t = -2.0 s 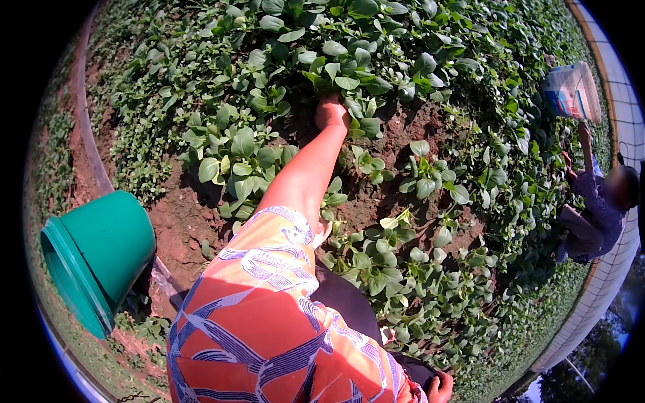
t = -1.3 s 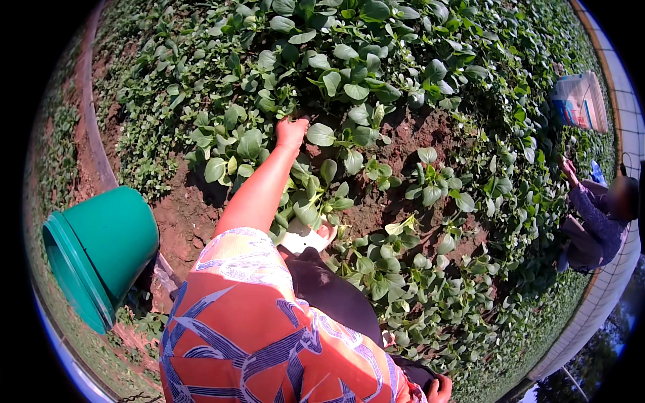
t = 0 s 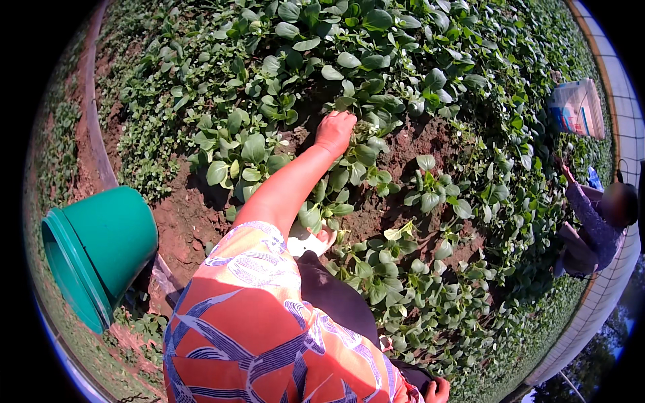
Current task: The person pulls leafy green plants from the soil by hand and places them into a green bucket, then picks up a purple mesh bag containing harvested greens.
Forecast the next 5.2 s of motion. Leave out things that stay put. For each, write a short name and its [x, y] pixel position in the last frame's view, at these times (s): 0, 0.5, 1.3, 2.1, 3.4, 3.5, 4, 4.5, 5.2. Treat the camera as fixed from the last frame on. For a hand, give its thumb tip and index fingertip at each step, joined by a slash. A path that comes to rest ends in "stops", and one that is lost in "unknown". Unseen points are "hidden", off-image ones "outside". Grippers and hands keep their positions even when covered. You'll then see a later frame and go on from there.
bunch of small-leaved green weeds: [341, 107] [289, 104] [309, 87] [221, 145] [240, 139] [234, 136] [244, 130] [219, 133] [221, 124]
left hand: [348, 123]/[352, 117] [298, 108]/[295, 108] [323, 94]/[319, 91] [236, 145]/[237, 149] [253, 141]/[247, 144] [250, 141]/[244, 139] [255, 132]/[247, 131] [235, 133]/[231, 133] [234, 129]/[230, 130]

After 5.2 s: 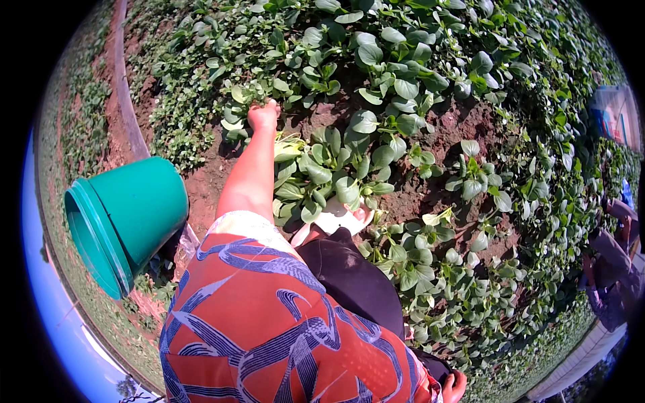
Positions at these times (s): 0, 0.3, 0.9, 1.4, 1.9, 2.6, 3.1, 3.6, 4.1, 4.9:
bunch of small-leaved green weeds: [259, 96] [252, 99] [272, 83] [282, 76] [285, 74] [271, 84] [287, 66] [294, 56] [288, 53] [281, 45]
left hand: [272, 102]/[268, 102] [272, 102]/[269, 102] [288, 86]/[282, 83] [296, 84]/[290, 80] [298, 86]/[295, 81] [284, 85]/[280, 88] [295, 75]/[291, 74] [305, 65]/[300, 66] [304, 59]/[297, 58] [295, 48]/[288, 49]

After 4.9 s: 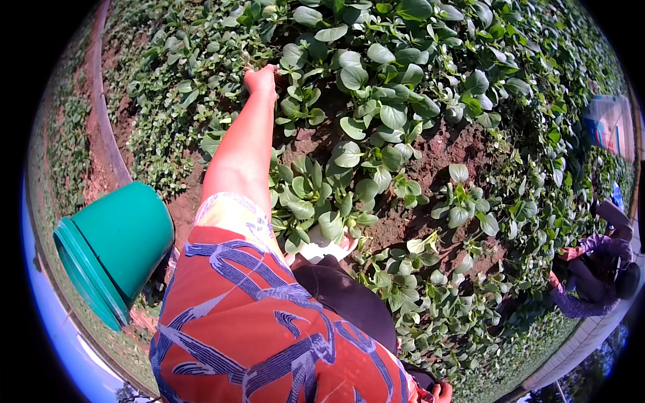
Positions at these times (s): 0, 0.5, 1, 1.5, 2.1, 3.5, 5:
bunch of small-leaved green weeds: [258, 60] [279, 45] [264, 50] [289, 52] [331, 46] [277, 22] [294, 40]
left hand: [273, 63]/[265, 64] [281, 48]/[281, 46] [277, 51]/[275, 52] [306, 62]/[307, 62] [351, 53]/[341, 51] [292, 30]/[288, 31] [319, 50]/[315, 47]
right hand: [436, 386]/[439, 381] [423, 395]/[428, 391] [434, 386]/[437, 382] stops

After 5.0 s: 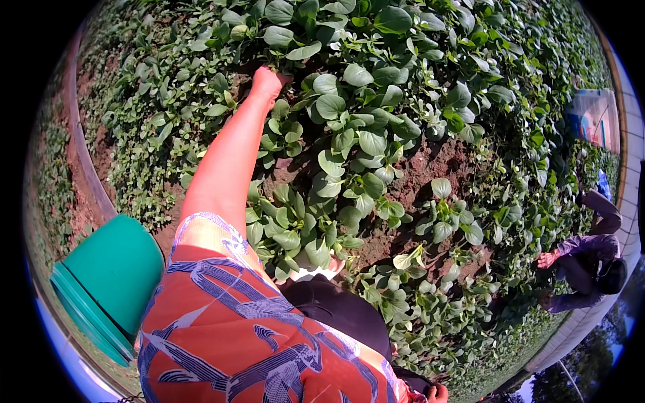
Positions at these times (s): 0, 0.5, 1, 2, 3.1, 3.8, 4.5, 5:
bunch of small-leaved green weeds: [266, 60] [302, 56] [323, 54] [322, 51] [251, 85] hidden hidden hidden
left hand: [292, 69]/[288, 65] [322, 62]/[318, 58] [337, 63]/[333, 59] [337, 61]/[330, 56] [254, 98]/[250, 96] [54, 290]/[50, 289] [214, 193]/[211, 181] [271, 199]/[267, 184]
right hand: [435, 385]/[435, 382] [434, 386]/[435, 382] [435, 385]/[435, 381] [439, 382]/[439, 379] [440, 380]/[441, 377] [466, 327]/[466, 322] [469, 360]/[461, 357] [466, 369]/[459, 365]

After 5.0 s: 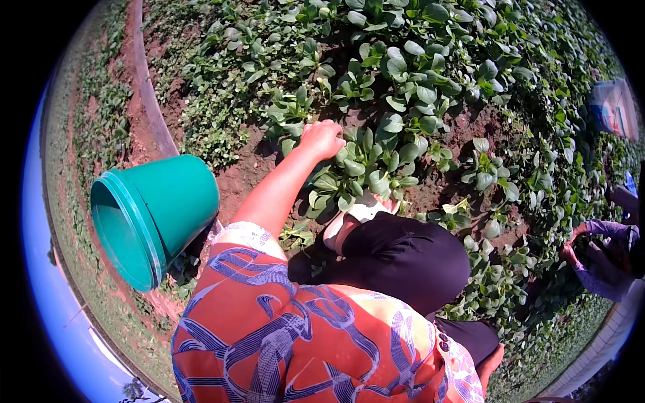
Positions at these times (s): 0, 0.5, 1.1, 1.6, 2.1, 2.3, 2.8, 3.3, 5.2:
small handful of thin weed sprigs: hidden hidden hidden hidden hidden hidden [296, 85] [308, 88] [314, 121]
left hand: [340, 140]/[337, 129] [300, 119]/[306, 110] [313, 127]/[317, 121] [310, 117]/[307, 112] [312, 115]/[310, 111] [320, 112]/[320, 107] [304, 86]/[301, 86] [312, 94]/[309, 90] [327, 122]/[326, 120]
right hand: [502, 345]/[495, 342] [503, 346]/[496, 343] [506, 341]/[497, 340] [504, 342]/[496, 341] [505, 341]/[497, 340] [505, 343]/[497, 342] [504, 339]/[497, 339] [506, 337]/[498, 337] [508, 329]/[499, 331]

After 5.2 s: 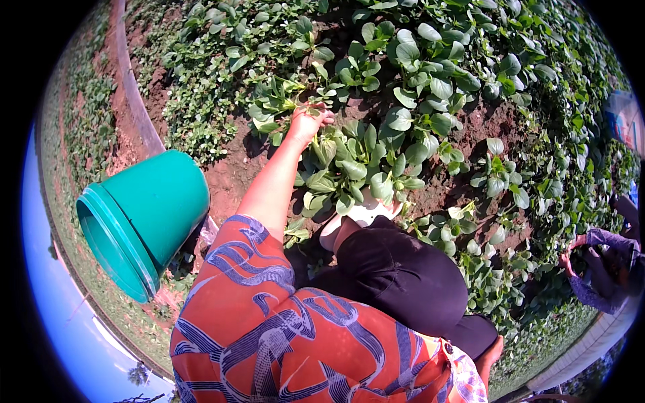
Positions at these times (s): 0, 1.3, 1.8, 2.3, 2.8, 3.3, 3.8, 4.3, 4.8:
small handful of thin weed sprigs: [312, 109] hidden [343, 92] [358, 103] [330, 93] [106, 229] hidden hidden hidden
left hand: [327, 110]/[326, 108] [327, 130]/[325, 123] [350, 107]/[348, 100] [359, 124]/[362, 117] [332, 98]/[328, 95] [83, 220]/[77, 227] [322, 183]/[326, 176] [325, 159]/[322, 151] [321, 156]/[320, 150]
right hand: [502, 336]/[494, 336] [501, 337]/[493, 337] [501, 338]/[493, 336] [501, 339]/[493, 336] [502, 336]/[494, 333] [502, 327]/[496, 324] [493, 347]/[488, 340] [484, 357]/[482, 350] [478, 361]/[478, 354]

